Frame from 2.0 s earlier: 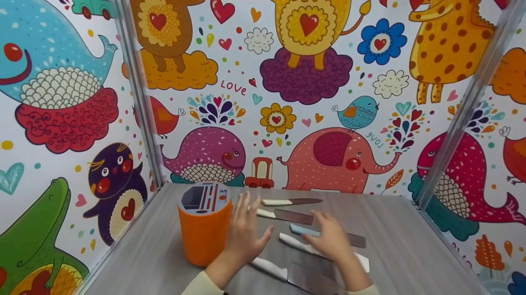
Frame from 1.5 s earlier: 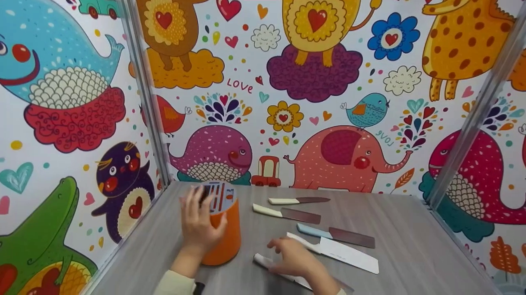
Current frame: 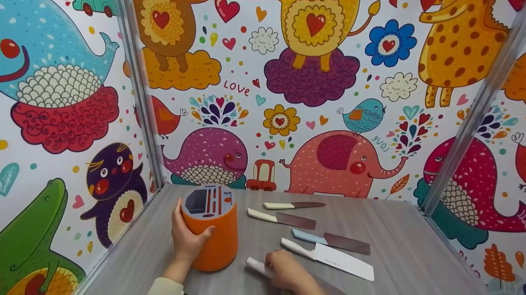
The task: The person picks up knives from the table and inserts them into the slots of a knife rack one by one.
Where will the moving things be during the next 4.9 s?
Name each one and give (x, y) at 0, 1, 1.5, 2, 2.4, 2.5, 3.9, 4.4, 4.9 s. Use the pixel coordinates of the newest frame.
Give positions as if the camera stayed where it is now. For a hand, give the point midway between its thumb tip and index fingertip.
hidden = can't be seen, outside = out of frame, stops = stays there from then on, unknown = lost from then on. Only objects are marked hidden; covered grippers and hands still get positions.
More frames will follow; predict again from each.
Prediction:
steel cleaver with white handle: (284, 276) (276, 249) (269, 251) (261, 256) (258, 258) (256, 258) (227, 201) (205, 176) (193, 172)
left hand: (197, 214) (179, 209) (229, 222) (256, 231) (256, 231) (255, 231) (220, 178) (187, 152) (179, 147)
right hand: (271, 276) (269, 235) (263, 236) (256, 241) (253, 245) (252, 245) (235, 235) (227, 229) (226, 229)

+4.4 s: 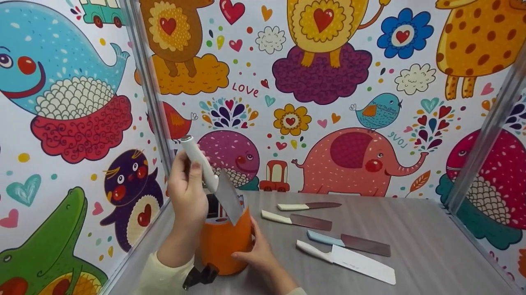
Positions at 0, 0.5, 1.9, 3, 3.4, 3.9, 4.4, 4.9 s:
steel cleaver with white handle: (215, 182) (203, 178) (220, 179) (229, 186) stops
left hand: (196, 158) (188, 154) (208, 156) (225, 174) (214, 200) (206, 214) (210, 216) (210, 217)
right hand: (240, 232) (240, 233) (239, 235) (240, 233) (241, 234) (242, 235) (247, 237) (285, 241)

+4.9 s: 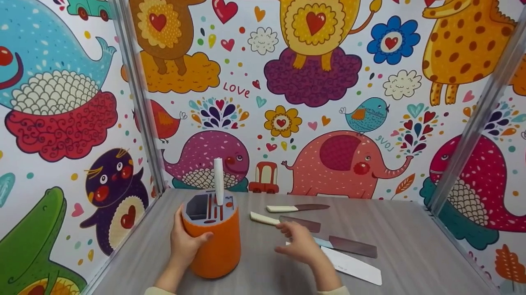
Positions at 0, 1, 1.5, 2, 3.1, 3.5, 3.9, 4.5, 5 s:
all-white cleaver: (337, 261) (349, 266) (347, 264) (347, 267) (310, 230) (295, 233) (278, 240) (257, 259) (251, 257)
left hand: (198, 219) (198, 217) (198, 218) (198, 219) (197, 219) (189, 213) (208, 221) (250, 236) (247, 234)
right hand: (274, 243) (308, 261) (306, 260) (304, 259) (309, 216) (292, 218) (273, 225) (248, 243) (247, 241)

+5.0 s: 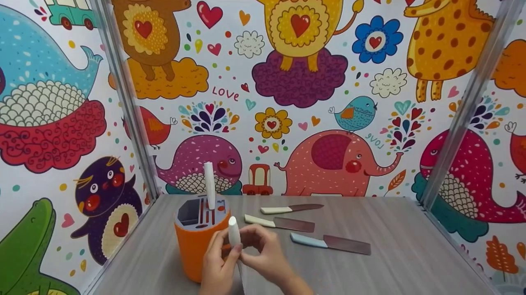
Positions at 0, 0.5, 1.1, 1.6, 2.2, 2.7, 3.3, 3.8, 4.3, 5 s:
all-white cleaver: (239, 260) (229, 234) (209, 209) (202, 179) (198, 171) (205, 182) (205, 181) (207, 188) (208, 191) (211, 197)
left hand: (238, 237) (224, 217) (199, 192) (191, 164) (188, 152) (197, 161) (204, 181) (208, 188) (210, 194) (212, 199)

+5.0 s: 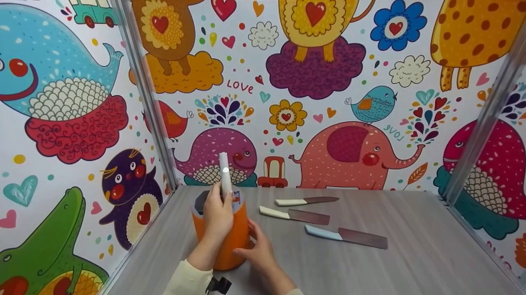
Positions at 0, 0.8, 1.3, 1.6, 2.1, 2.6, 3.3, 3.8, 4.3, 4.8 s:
knife with light blue handle: (344, 235) (344, 235) (344, 235) (344, 235) (344, 235) (344, 236) (345, 241) (332, 232) (318, 222) (301, 219)
left hand: (227, 189) (200, 213) (208, 219) stops
right hand: (240, 236) (240, 235) (240, 236) (248, 234) (314, 230) (329, 237) (329, 239) unknown

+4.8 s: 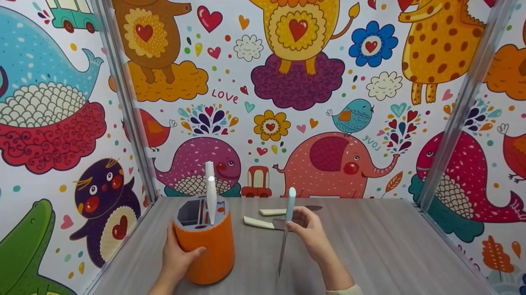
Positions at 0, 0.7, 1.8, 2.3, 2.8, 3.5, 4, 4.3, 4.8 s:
knife with light blue handle: (287, 228) (255, 246) (226, 258) (211, 250) (188, 236) (175, 211) (180, 194) (183, 195) (187, 195)
left hand: (188, 229) (204, 227) (228, 238) (210, 231) (181, 217) (159, 195) (165, 183) (169, 182) (178, 181)
right hand: (286, 221) (254, 240) (241, 253) (240, 243) (226, 244) stops

